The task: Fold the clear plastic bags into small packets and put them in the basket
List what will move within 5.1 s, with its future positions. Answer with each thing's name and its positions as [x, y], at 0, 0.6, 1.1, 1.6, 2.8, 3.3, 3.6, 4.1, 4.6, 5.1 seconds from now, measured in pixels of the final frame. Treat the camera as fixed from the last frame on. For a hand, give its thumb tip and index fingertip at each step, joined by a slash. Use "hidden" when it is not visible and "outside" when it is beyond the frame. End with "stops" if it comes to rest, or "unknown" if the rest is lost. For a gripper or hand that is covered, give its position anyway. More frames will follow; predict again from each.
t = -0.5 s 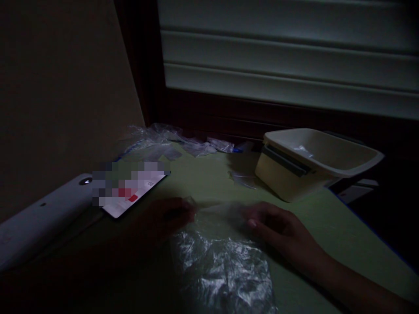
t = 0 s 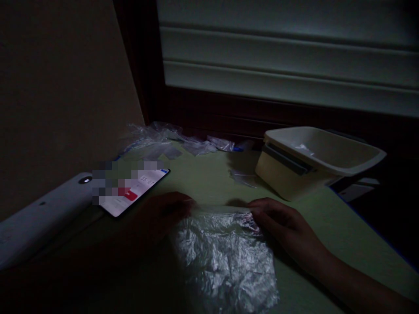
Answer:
clear plastic bag: [226, 257] [224, 255] [223, 250] [222, 249] [231, 258] [232, 259] [231, 257] [223, 248] [227, 253] [228, 253]
left hand: [191, 207]/[193, 208] [183, 205]/[190, 210] [189, 207]/[191, 207] [189, 206]/[190, 194] unknown
right hand: [248, 212]/[246, 213] [254, 215]/[250, 219] [246, 214]/[245, 212] [244, 223]/[245, 200] [255, 226]/[242, 231] [256, 235]/[245, 237] [263, 234]/[247, 233] outside/[200, 234] [274, 293]/[245, 235] [254, 241]/[245, 222]

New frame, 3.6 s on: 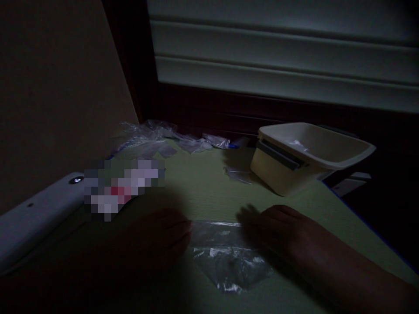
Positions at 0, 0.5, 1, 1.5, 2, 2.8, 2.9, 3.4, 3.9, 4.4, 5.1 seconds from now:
clear plastic bag: [226, 253] [217, 244] [221, 249] [223, 249] [228, 249] [226, 256] [227, 257] [224, 262] [225, 258] [226, 233] [229, 234]
right hand: [257, 230]/[241, 228] [197, 311]/[195, 231] [267, 286]/[238, 231] [249, 237]/[240, 218] [254, 243]/[258, 243] [254, 250]/[242, 250] [257, 251]/[243, 254] [264, 262]/[236, 262] [282, 246]/[251, 236] [215, 292]/[206, 233] [247, 245]/[248, 217]

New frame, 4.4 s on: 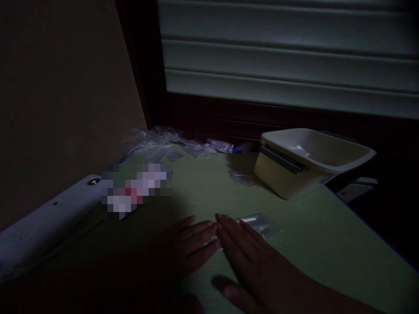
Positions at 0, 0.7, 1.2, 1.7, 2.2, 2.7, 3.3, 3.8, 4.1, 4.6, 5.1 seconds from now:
clear plastic bag: [232, 232] [235, 233] [222, 233] [222, 245] [222, 247] [216, 245] [216, 232] [219, 233] [217, 239] stops
left hand: outside/[222, 244] [209, 307]/[221, 246] [213, 313]/[226, 256] [200, 272]/[221, 276] [208, 253]/[213, 256] [210, 255]/[204, 262] [207, 253]/[201, 262] [209, 246]/[201, 257] [209, 244]/[198, 258] [206, 244]/[196, 259] [206, 242]/[196, 257]
right hand: [223, 288]/[213, 232] [252, 245]/[253, 218] [243, 264]/[222, 250] [239, 260]/[226, 257] [239, 252]/[230, 260] [228, 274]/[223, 262] [228, 254]/[223, 265] [227, 248]/[227, 257] [227, 246]/[234, 263] [238, 261]/[228, 267] [226, 275]/[212, 276]

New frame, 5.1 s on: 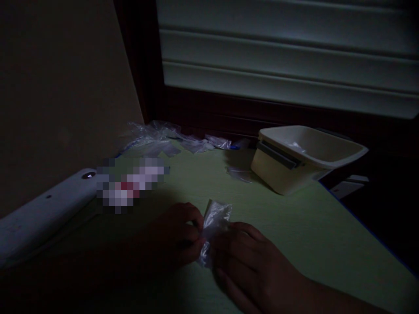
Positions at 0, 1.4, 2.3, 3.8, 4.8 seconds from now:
clear plastic bag: [213, 232] [213, 228] [213, 231] [204, 237] [209, 243]
left hand: [202, 235]/[192, 250] [201, 248]/[208, 247] [202, 242]/[208, 249] [197, 228]/[205, 230] [201, 239]/[214, 239]
right hand: [221, 266]/[208, 267] [226, 252]/[214, 255] [226, 248]/[217, 253] [228, 252]/[215, 253] [224, 254]/[213, 242]

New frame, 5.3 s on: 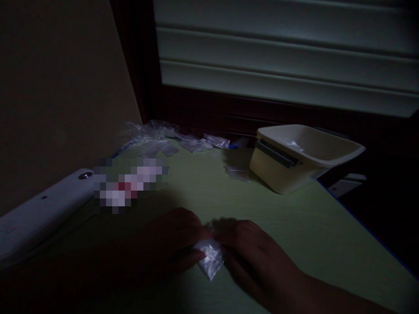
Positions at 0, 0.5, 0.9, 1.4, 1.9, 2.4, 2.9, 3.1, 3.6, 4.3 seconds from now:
left hand: [203, 252]/[213, 241] [204, 249]/[204, 257] [199, 247]/[202, 254] [196, 233]/[202, 236] [200, 236]/[202, 240] [199, 249]/[210, 247] [208, 248]/[201, 259] [208, 256]/[211, 252] [208, 261]/[204, 259] [202, 255]/[197, 260]
right hand: [226, 252]/[215, 253] [225, 248]/[214, 254] [225, 253]/[214, 255] [227, 248]/[219, 247] [224, 248]/[215, 249] [227, 258]/[219, 261] [222, 262]/[212, 262] [224, 260]/[218, 266] [225, 262]/[217, 268] [225, 259]/[217, 261]

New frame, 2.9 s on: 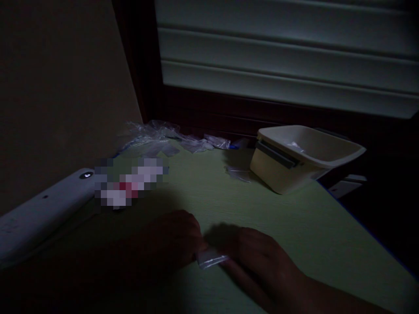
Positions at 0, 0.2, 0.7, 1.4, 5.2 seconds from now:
left hand: [209, 248]/[202, 259] [209, 256]/[211, 252] [209, 261]/[205, 259] [204, 255]/[198, 260] unknown
right hand: [223, 262]/[213, 263] [225, 260]/[219, 266] [226, 263]/[218, 268] [226, 259]/[218, 261] [263, 147]/[261, 148]

